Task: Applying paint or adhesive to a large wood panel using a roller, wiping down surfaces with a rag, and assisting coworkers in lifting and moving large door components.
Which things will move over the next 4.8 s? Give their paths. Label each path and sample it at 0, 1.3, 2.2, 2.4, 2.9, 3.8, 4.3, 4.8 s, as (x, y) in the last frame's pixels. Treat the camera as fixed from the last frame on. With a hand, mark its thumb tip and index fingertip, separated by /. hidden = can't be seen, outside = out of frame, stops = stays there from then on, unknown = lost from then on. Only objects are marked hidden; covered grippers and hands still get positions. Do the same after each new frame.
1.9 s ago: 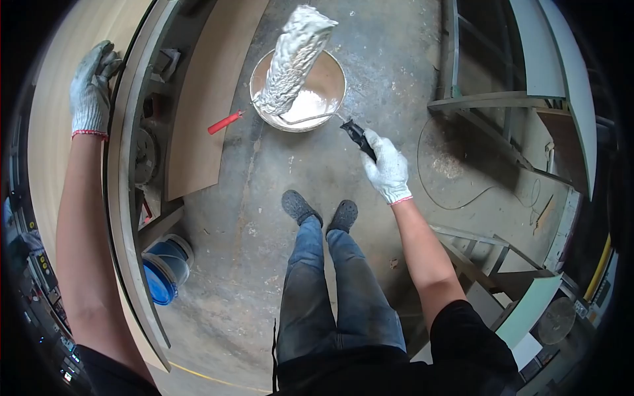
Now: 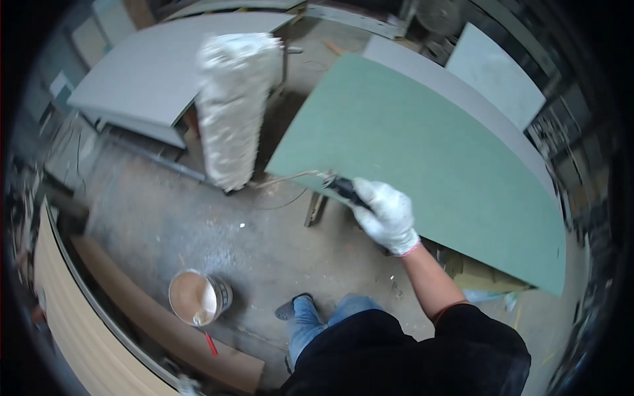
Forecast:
paint roller with black handle: (236, 117) (452, 149) (460, 134) (470, 149) (518, 179) (529, 217) (537, 240) (543, 227)
left hand: (189, 391)/(192, 391) (314, 321)/(311, 320) (344, 310)/(341, 310) (347, 295)/(342, 295) (397, 324)/(391, 323) (463, 298)/(456, 299) (487, 330)/(482, 331) (493, 348)/(491, 349)
right hand: (351, 207)/(344, 183) (500, 185)/(492, 174) (500, 166)/(493, 158) (508, 180)/(502, 172) (541, 206)/(537, 199) (538, 233)/(534, 227) (554, 262)/(551, 255) (547, 245)/(546, 237)

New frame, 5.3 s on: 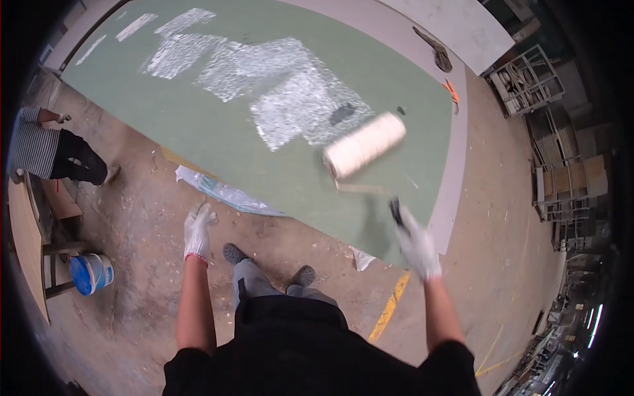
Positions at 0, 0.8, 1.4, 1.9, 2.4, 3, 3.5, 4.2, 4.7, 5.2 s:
paint roller with black handle: (365, 148) (366, 54) (401, 156) (415, 122) (445, 118) (427, 159) (444, 93) (432, 203) (423, 169) (396, 176)
large green panel: (253, 94) (268, 90) (269, 91) (275, 91) (281, 89) (279, 85) (282, 91) (289, 100) stops
orange air blow gun: (452, 92) (452, 92) (452, 92) (452, 92) (452, 92) (452, 92) (452, 92) (452, 92) (452, 92) (448, 78)
left hand: (204, 205)/(205, 202) (216, 169)/(223, 171) (196, 169)/(206, 170) (200, 158)/(209, 160) (192, 172)/(203, 175) (192, 168)/(203, 173) (198, 162)/(210, 162) (329, 271)/(328, 275) (419, 249)/(413, 246) (431, 258)/(404, 251)
right hand: (397, 226)/(396, 205) (372, 105)/(378, 97) (382, 225)/(396, 207) (400, 187)/(411, 174) (424, 161)/(431, 156) (407, 215)/(420, 198) (432, 122)/(433, 119) (413, 272)/(423, 253) (455, 212)/(450, 208) (449, 93)/(446, 91)

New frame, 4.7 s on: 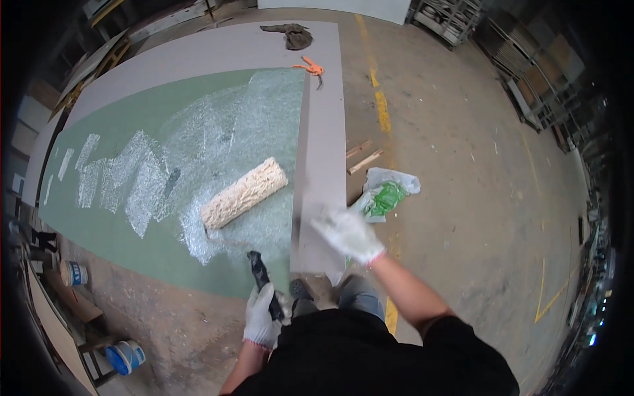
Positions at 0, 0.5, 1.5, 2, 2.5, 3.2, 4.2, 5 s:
paint roller with black handle: (244, 195) (237, 212) (156, 216) (258, 216) (113, 239) (176, 261) (130, 261) (278, 264)
orange air blow gun: (311, 67) (305, 53) (300, 52) stops
left hand: (270, 285)/(274, 280) (278, 295)/(256, 291) (264, 293)/(251, 295) (258, 290)/(251, 287) (266, 301)/(266, 293) (317, 362)/(314, 359) (272, 360)/(272, 358) (232, 344)/(232, 340)
right hand: (313, 222)/(316, 215) (315, 68)/(314, 67) (210, 209)/(197, 202) (350, 219)/(317, 206) (158, 238)/(147, 230) (247, 266)/(221, 251) (181, 269)/(161, 255) (353, 323)/(331, 297)

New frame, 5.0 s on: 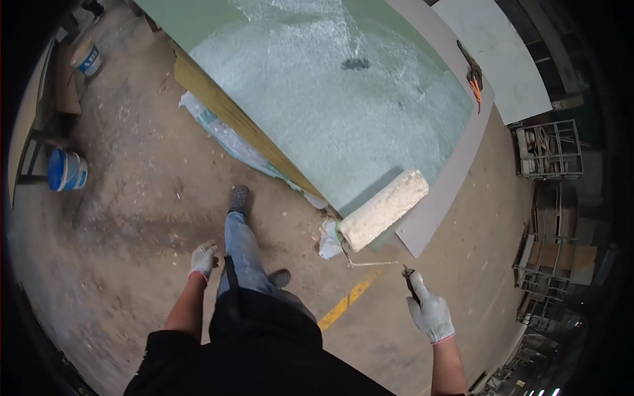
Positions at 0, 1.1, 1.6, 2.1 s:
paint roller with black handle: (382, 212) (339, 101) (332, 9) (381, 40)
large green panel: (307, 40) (278, 24) (270, 23) (279, 29)
left hand: (215, 245)/(214, 240) (173, 57)/(180, 61) (175, 59)/(180, 63) (165, 67)/(174, 68)
right hand: (411, 300)/(414, 270) (333, 189)/(348, 157) (336, 60)/(345, 49) (367, 86)/(382, 76)

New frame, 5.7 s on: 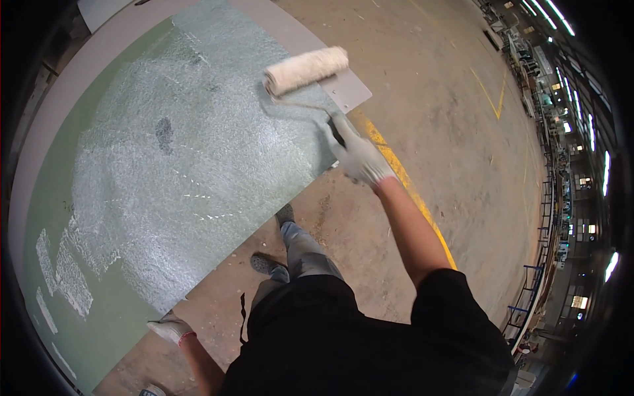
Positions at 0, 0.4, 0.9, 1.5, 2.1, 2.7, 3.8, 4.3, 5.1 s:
paint roller with black handle: (306, 72) (351, 147) (348, 142) (351, 153) (313, 93) (195, 6) (252, 65) (116, 171) (69, 308)
large green panel: (144, 188) (140, 189) (142, 189) (137, 188) (141, 193) (144, 190) (138, 204) (120, 235) (94, 262)
left hand: (146, 321)/(147, 306) (145, 324)/(146, 309) (145, 322)/(145, 309) (142, 323)/(144, 308) (145, 325)/(144, 311) (152, 329)/(154, 316) (157, 329)/(153, 314) (163, 318)/(168, 311) (160, 304)/(169, 309)
right hand: (345, 153)/(341, 124) (385, 233)/(387, 200) (376, 228)/(379, 195) (368, 235)/(374, 203) (362, 169)/(353, 138) (226, 31)/(220, 20) (332, 85)/(302, 69) (168, 98)/(139, 114) (92, 279)/(79, 281)

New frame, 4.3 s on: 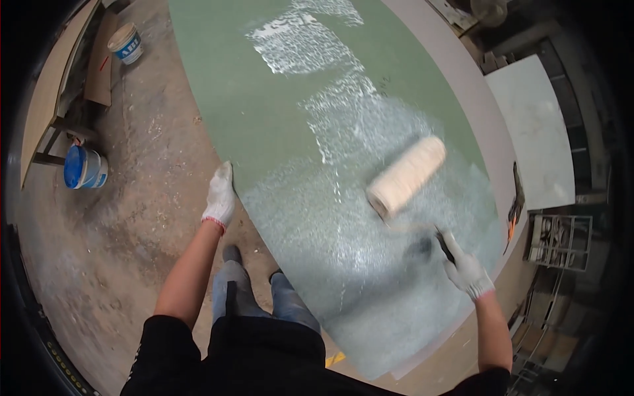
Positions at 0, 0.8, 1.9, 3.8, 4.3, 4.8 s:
paint roller with black handle: (406, 178) (281, 26) (284, 83) (269, 116) (285, 191) (232, 68)
large green panel: (332, 139) (313, 88) stops
left hand: (229, 163)/(230, 164) (258, 190)/(246, 194) (320, 167)/(313, 163) (298, 187)/(288, 185) (300, 257)/(310, 258) (257, 132)/(256, 132)
right hand: (451, 265)/(449, 230) (310, 95)/(310, 66) (296, 162)/(285, 141) (273, 198)/(266, 187) (312, 317)/(305, 309) (247, 156)/(240, 143)

